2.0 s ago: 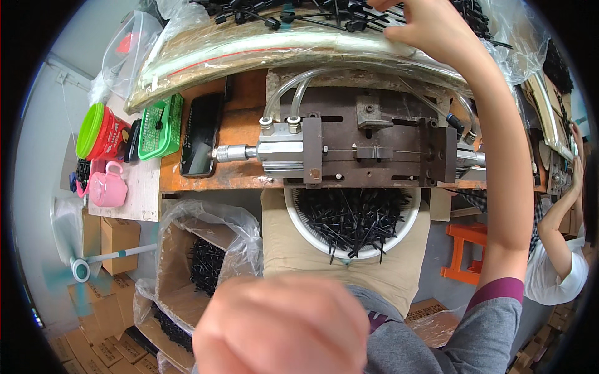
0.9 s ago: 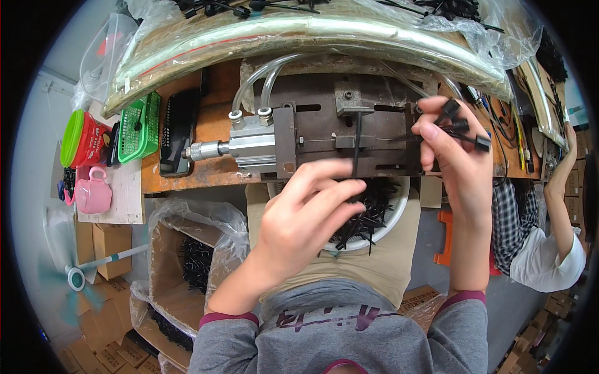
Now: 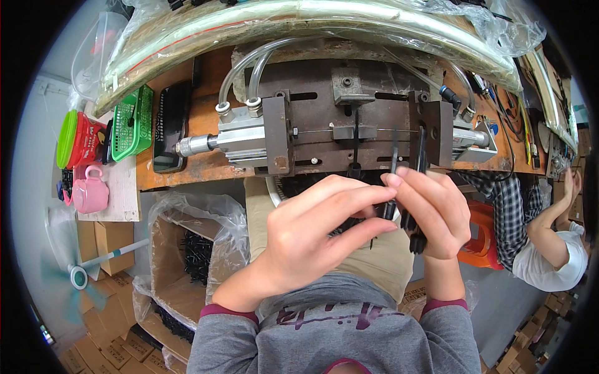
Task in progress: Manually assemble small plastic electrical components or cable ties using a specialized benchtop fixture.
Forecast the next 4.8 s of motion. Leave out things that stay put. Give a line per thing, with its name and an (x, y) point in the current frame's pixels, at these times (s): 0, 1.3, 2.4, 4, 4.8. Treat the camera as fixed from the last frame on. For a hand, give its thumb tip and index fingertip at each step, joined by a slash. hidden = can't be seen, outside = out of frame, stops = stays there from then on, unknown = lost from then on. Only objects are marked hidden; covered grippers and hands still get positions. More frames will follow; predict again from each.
black plastic stem with cap: (392, 182) (348, 132) hidden hidden hidden
black plastic stem with cap: hidden (431, 215) (378, 144) hidden hidden
black plastic stem with cap: hidden hidden hidden (343, 155) (356, 124)
left hand: (381, 226)/(388, 191) (347, 193)/(357, 173) (263, 7)/outside (349, 209)/(364, 176) (356, 187)/(357, 170)
right hand: (392, 203)/(394, 174) (378, 242)/(433, 173) (372, 193)/(381, 178) unknown

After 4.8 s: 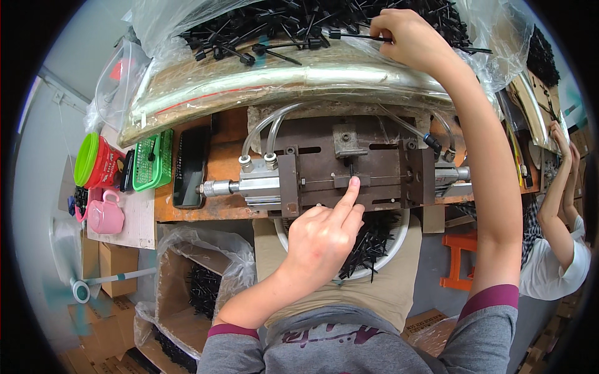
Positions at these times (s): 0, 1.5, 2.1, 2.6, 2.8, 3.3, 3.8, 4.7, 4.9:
black plastic stem with cap: hidden (338, 175) (352, 177) (354, 171) (349, 169) hidden hidden hidden hidden
black plastic stem with cap: hidden hidden hidden hidden hidden (348, 189) (335, 178) (350, 188) (350, 188)
black plastic stem with cap: hidden hidden hidden hidden hidden (360, 162) (446, 162) (404, 199) (359, 186)
left hand: (354, 226)/(354, 211) (347, 229)/(346, 203) (360, 242)/(356, 224) (360, 228)/(357, 213) (357, 224)/(354, 210) (350, 210)/(328, 150) (337, 229)/(345, 196) (371, 238)/(379, 210) (358, 237)/(362, 209)
right hand: (386, 41)/(377, 29) (331, 67)/(339, 51) (308, 9)/outside (368, 40)/(357, 20) (379, 48)/(373, 33) (373, 177)/(381, 172) (427, 165)/(403, 159) (397, 196)/(391, 203) (381, 108)/(384, 95)

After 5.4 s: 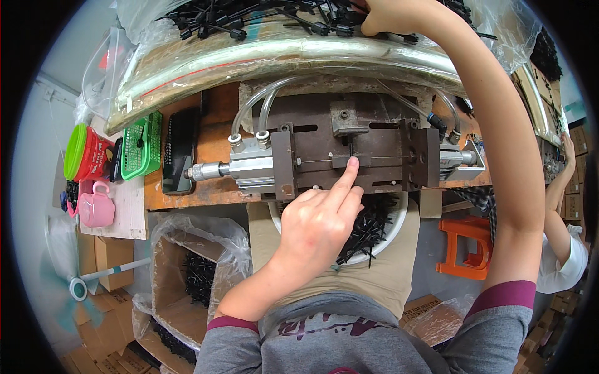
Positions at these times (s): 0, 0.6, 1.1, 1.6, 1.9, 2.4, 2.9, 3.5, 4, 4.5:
black plastic stem with cap: (352, 151) (355, 171) hidden hidden hidden hidden hidden hidden hidden hidden
bunch of black plastic stems: hidden (433, 1) (425, 144) (428, 179) (412, 186) (437, 177) (430, 182) (426, 181) (412, 202) (423, 195)
black plastic stem with cap: hidden hidden (364, 165) (351, 154) (352, 177) hidden hidden hidden hidden hidden
black plastic stem with cap: hidden hidden hidden hidden hidden (343, 160) (350, 154) (352, 159) (352, 168) hidden
left hand: (355, 210)/(353, 194) (366, 224)/(361, 196) (358, 221)/(363, 197) (355, 210)/(357, 191) (376, 247)/(386, 218) (355, 212)/(353, 197) (355, 211)/(354, 193) (355, 223)/(360, 202) (373, 235)/(380, 206) (353, 222)/(358, 200)
right hand: (371, 25)/(370, 12) outside (418, 127)/(414, 115) (418, 169)/(426, 154) (395, 182)/(402, 163) (427, 168)/(429, 161) (420, 182)/(419, 164) (414, 177)/(412, 164) (402, 188)/(409, 186) (413, 189)/(415, 180)

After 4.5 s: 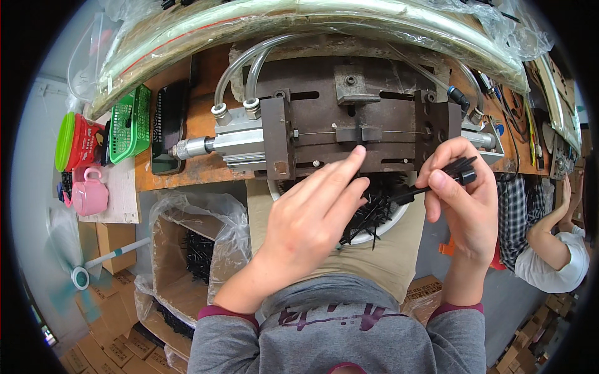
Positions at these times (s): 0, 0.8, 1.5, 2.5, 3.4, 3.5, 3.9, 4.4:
bunch of black plastic stems: (442, 180) (421, 191) hidden hidden hidden hidden hidden hidden
black plastic stem with cap: hidden hidden (320, 149) (339, 157) hidden hidden hidden hidden
black plastic stem with cap: hidden hidden (460, 157) (374, 148) hidden hidden hidden hidden
left hand: (359, 204)/(366, 180) (381, 252)/(386, 217) (351, 214)/(357, 189) (347, 231)/(357, 196) (356, 199)/(361, 180) (357, 191)/(359, 174) (359, 188)/(360, 171) (382, 180)/(387, 145)
right hand: (430, 172)/(433, 162) (444, 162)/(428, 153) (479, 147)/(482, 111) (377, 194)/(381, 175) outside outside outside (382, 154)/(376, 130)

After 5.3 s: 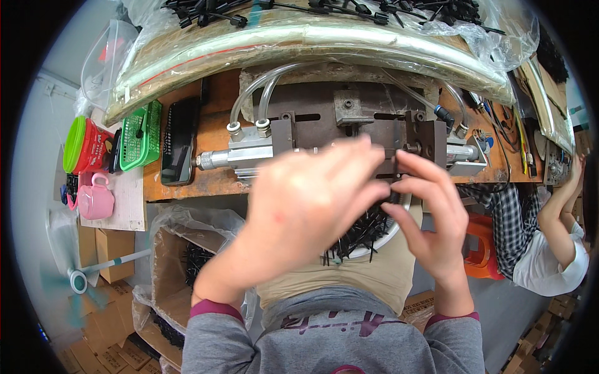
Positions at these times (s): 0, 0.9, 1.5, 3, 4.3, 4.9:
black plastic stem with cap: (398, 164) (356, 165) hidden hidden hidden hidden
black plastic stem with cap: hidden (308, 55) (356, 141) hidden hidden hidden
bunch of black plastic stems: hidden hidden outside (436, 189) hidden hidden
black plastic stem with cap: hidden hidden hidden hidden (355, 151) (349, 168)
black plastic stem with cap: hidden hidden hidden hidden (456, 192) (445, 209)
left hand: (370, 188)/(370, 162) (314, 100)/(311, 67) (356, 203)/(357, 186) (348, 215)/(362, 188) (355, 203)/(354, 192) (340, 354)/(348, 352)
right hand: (390, 205)/(399, 185) (410, 63)/(414, 45) outside (438, 172)/(418, 178) (445, 182)/(431, 175) (439, 231)/(446, 187)

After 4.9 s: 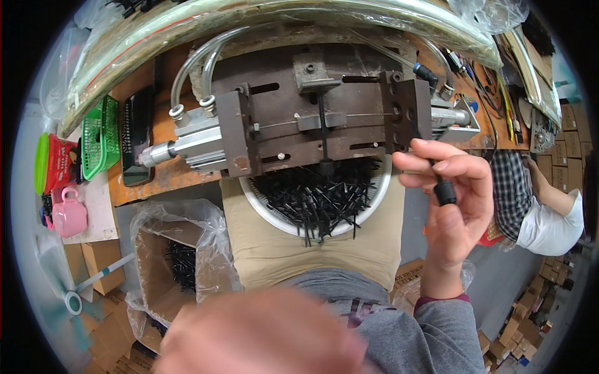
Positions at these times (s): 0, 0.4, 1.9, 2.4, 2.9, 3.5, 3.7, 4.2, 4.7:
black plastic stem with cap: (440, 182) (401, 181) hidden hidden hidden hidden hidden hidden hidden
black plastic stem with cap: hidden hidden outside outside outside outside (361, 116) (330, 114) (333, 127)
left hand: (325, 370)/(334, 370) outside (260, 39)/(279, 30) unknown
right hand: (434, 208)/(439, 157) (370, 230)/(399, 187) outside outside outside (405, 39)/(401, 17) (360, 160)/(370, 136) (342, 172)/(344, 161) outside

